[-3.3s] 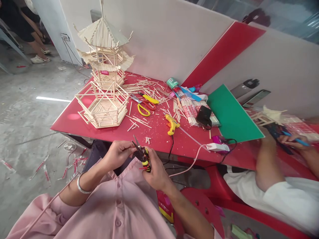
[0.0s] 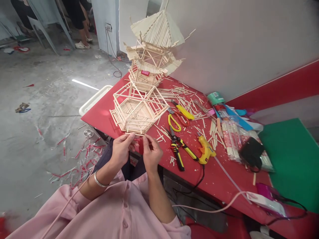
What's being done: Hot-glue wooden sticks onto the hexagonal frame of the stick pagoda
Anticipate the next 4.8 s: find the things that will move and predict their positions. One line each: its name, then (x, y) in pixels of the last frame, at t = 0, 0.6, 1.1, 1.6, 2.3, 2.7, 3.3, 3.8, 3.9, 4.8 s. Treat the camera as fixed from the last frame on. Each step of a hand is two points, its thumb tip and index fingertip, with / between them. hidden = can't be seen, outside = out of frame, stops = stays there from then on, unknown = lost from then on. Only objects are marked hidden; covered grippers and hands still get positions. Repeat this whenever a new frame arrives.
yellow hot glue gun: (206, 149) (206, 149) (206, 149) (206, 148) (180, 150) (154, 139) stops
right hand: (145, 138)/(144, 135) (144, 138)/(143, 135) (175, 141)/(173, 137) (201, 153)/(205, 155) (168, 158)/(173, 154) (149, 143)/(157, 142) (149, 143)/(155, 143) stops

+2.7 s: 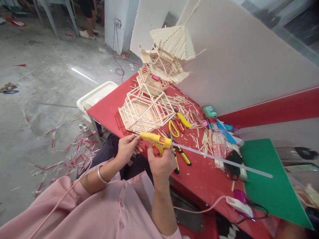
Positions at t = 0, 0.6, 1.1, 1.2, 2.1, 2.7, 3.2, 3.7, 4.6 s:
yellow hot glue gun: (159, 141) (157, 140) (156, 140) (156, 140) (157, 141) (170, 147) (168, 147) (169, 147) (179, 156)
right hand: (153, 144)/(160, 144) (152, 144)/(158, 145) (153, 144)/(157, 145) (153, 144)/(158, 145) (154, 144)/(158, 147) (165, 151)/(168, 152) (164, 151)/(168, 152) (162, 148)/(167, 152) (177, 158)/(185, 158)

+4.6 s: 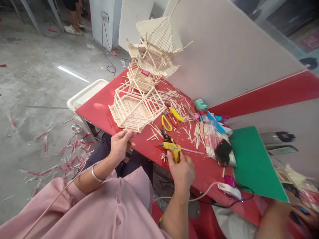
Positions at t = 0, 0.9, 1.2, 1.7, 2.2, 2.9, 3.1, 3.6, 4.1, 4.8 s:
right hand: (171, 151)/(178, 151) (141, 134)/(141, 134) (142, 134)/(140, 134) (142, 134)/(141, 133) (142, 134)/(141, 132) (143, 134)/(141, 131) (142, 134)/(141, 131) (142, 134)/(141, 131) (142, 135)/(140, 131) (139, 132)/(140, 130)

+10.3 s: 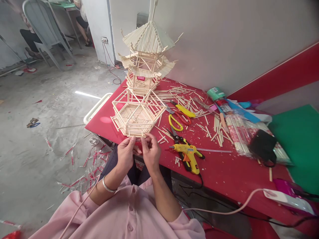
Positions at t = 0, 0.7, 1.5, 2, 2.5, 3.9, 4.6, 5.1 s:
left hand: (136, 136)/(138, 141) (136, 136)/(138, 141) (136, 136)/(139, 141) (136, 136)/(139, 140) (136, 137)/(139, 141) (139, 149)/(137, 148) (141, 150)/(142, 149) (140, 147)/(141, 146)
right hand: (142, 138)/(144, 135) (142, 138)/(144, 134) (143, 138)/(144, 134) (143, 138)/(144, 135) (142, 138)/(144, 134) (147, 162)/(143, 157) (186, 144)/(182, 141) (192, 129)/(191, 130)

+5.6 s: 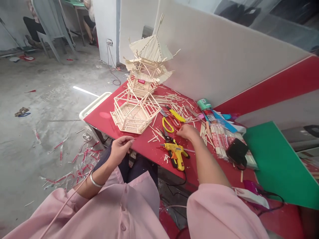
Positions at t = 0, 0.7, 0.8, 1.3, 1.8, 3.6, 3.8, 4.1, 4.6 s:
short wooden stick piece: hidden hidden hidden (162, 149) (142, 145) hidden hidden hidden hidden
left hand: (135, 141)/(134, 140) (134, 138)/(133, 139) (135, 138)/(134, 140) (150, 141)/(150, 143) (140, 146)/(140, 145) (176, 137)/(178, 135) (176, 139)/(178, 136) (177, 140)/(180, 138) (174, 131)/(171, 116)

